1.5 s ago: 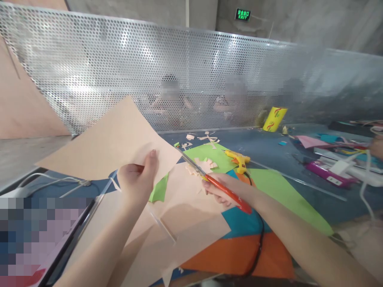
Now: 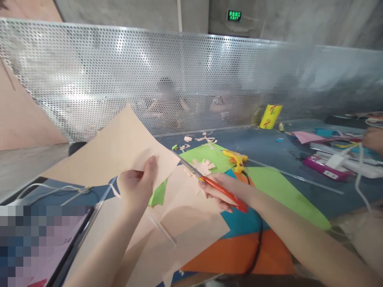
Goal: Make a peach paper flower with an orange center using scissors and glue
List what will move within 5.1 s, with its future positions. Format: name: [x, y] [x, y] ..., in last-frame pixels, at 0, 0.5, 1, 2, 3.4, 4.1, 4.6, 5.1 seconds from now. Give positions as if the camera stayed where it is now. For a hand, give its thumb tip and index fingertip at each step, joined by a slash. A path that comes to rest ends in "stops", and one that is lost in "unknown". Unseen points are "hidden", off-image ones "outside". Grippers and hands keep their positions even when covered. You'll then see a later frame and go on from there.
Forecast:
peach paper sheet with a curved cutout: [119, 151] [121, 151] [122, 151] [127, 152] [106, 152] [106, 152] [93, 157] [88, 157]
left hand: [156, 159]/[152, 186] [157, 159]/[151, 188] [158, 160]/[152, 185] [161, 161]/[154, 187] [143, 154]/[139, 184] [152, 158]/[145, 191] [148, 162]/[147, 175] [152, 162]/[146, 177]
right hand: [194, 187]/[208, 194] [194, 185]/[207, 193] [194, 184]/[205, 194] [193, 186]/[206, 194] [196, 185]/[204, 194] [194, 200]/[206, 200] stops

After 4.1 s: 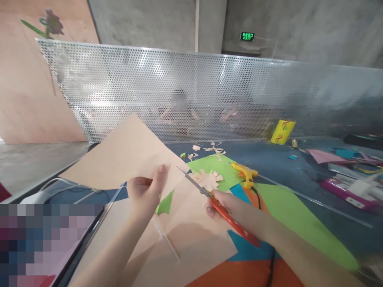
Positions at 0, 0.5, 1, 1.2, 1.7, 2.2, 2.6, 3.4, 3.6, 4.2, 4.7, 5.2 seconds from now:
peach paper sheet with a curved cutout: [127, 156] [115, 159] [112, 160] [113, 160] [116, 157] [116, 156] [117, 156] [123, 153] [128, 155] [133, 156] [138, 159] [142, 159]
left hand: [165, 165]/[156, 197] [161, 168]/[159, 181] [164, 169]/[158, 182] [163, 167]/[156, 175] [165, 168]/[159, 184] [164, 169]/[159, 185] [165, 169]/[161, 181] [163, 168]/[158, 187] [163, 166]/[157, 193] [169, 167]/[160, 197] [170, 167]/[162, 199] [172, 168]/[164, 200]
right hand: [202, 212]/[214, 213] [203, 212]/[220, 208] [202, 213]/[218, 208] [202, 215]/[214, 212] [204, 214]/[215, 213] [203, 214]/[215, 213] [203, 215]/[215, 213] [202, 214]/[215, 214] [202, 213]/[214, 214] [200, 210]/[214, 213] [202, 209]/[216, 213] [200, 206]/[213, 212]

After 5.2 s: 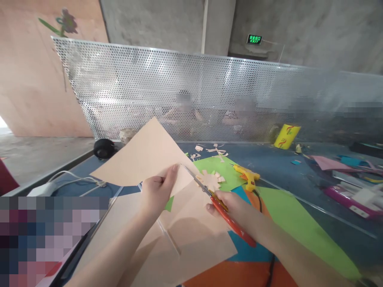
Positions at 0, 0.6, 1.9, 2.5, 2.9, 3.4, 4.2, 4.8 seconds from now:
peach paper sheet with a curved cutout: [148, 156] [153, 157] [159, 160] [162, 162] [161, 163] [163, 163] [165, 163] [166, 163]
left hand: [176, 166]/[167, 197] [179, 169]/[168, 199] [181, 171]/[171, 199] [179, 169]/[171, 198] [179, 167]/[172, 199] [180, 169]/[172, 197] [182, 170]/[175, 197] [183, 171]/[175, 198]

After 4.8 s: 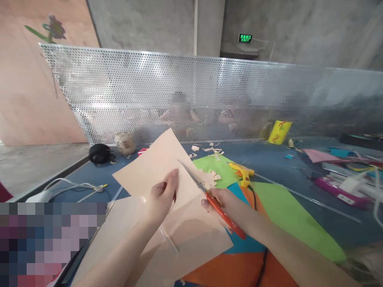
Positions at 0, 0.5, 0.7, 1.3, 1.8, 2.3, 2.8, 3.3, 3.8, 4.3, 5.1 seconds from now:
red-handled scissors: [209, 196] [209, 195] [210, 190] [209, 191] [212, 191] [207, 192] [209, 192] [209, 191] [209, 190] [209, 189] [210, 186]
peach paper sheet with a curved cutout: [162, 165] [165, 165] [168, 161] [173, 163] [179, 159] [172, 160] [182, 168] [182, 166] [184, 167] [186, 169] [191, 180]
left hand: [178, 171]/[171, 198] [178, 174]/[175, 199] [175, 177]/[177, 201] [141, 152]/[143, 148] [171, 170]/[171, 166] [170, 166]/[165, 169] [178, 170]/[174, 174] [176, 171]/[173, 175] [179, 170]/[176, 176] [181, 172]/[179, 178] [188, 178]/[185, 190]
right hand: [197, 203]/[212, 208] [197, 200]/[210, 207] [199, 194]/[209, 202] [195, 198]/[205, 203] [198, 193]/[206, 200] [197, 196]/[205, 202] [201, 202]/[205, 201] [203, 200]/[206, 203] [203, 198]/[207, 201] [203, 191]/[208, 199] [204, 186]/[205, 196]

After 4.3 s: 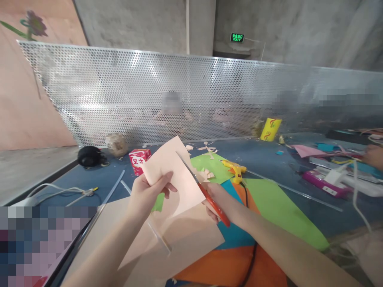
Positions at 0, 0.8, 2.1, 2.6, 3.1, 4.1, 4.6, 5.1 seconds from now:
red-handled scissors: [201, 187] [202, 185] [210, 172] [219, 161] [212, 164] [212, 168] [208, 181] [206, 187]
peach paper sheet with a curved cutout: [174, 169] [180, 179] [155, 171] [174, 200] [166, 216] stops
narrow peach paper strip: hidden hidden hidden hidden hidden [196, 173] [174, 167] [175, 169]
left hand: [172, 172]/[170, 178] [179, 178]/[176, 190] [157, 174]/[151, 172] [171, 178]/[170, 175] unknown
right hand: [196, 190]/[200, 198] [197, 185]/[198, 195] [199, 172]/[207, 180] [211, 160]/[215, 167] [211, 166]/[215, 170] [198, 179]/[207, 174] [198, 186]/[207, 190] [196, 196]/[208, 198]

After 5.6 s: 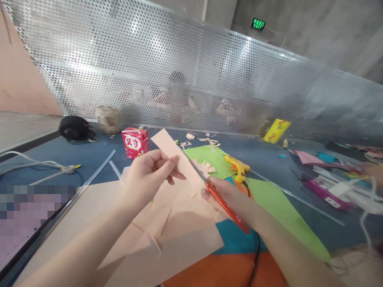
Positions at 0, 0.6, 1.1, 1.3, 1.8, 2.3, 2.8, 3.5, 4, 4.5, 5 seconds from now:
narrow peach paper strip: [179, 159] [177, 159] [177, 159] [177, 159] [178, 161] [180, 163] [179, 163] [182, 166] [186, 169] stops
left hand: [181, 157]/[177, 166] [178, 156]/[172, 166] [178, 157]/[173, 169] [178, 156]/[174, 169] [175, 152]/[172, 166] [178, 157]/[176, 171] [175, 153]/[172, 169] [178, 155]/[177, 168] [184, 161]/[178, 175] stops

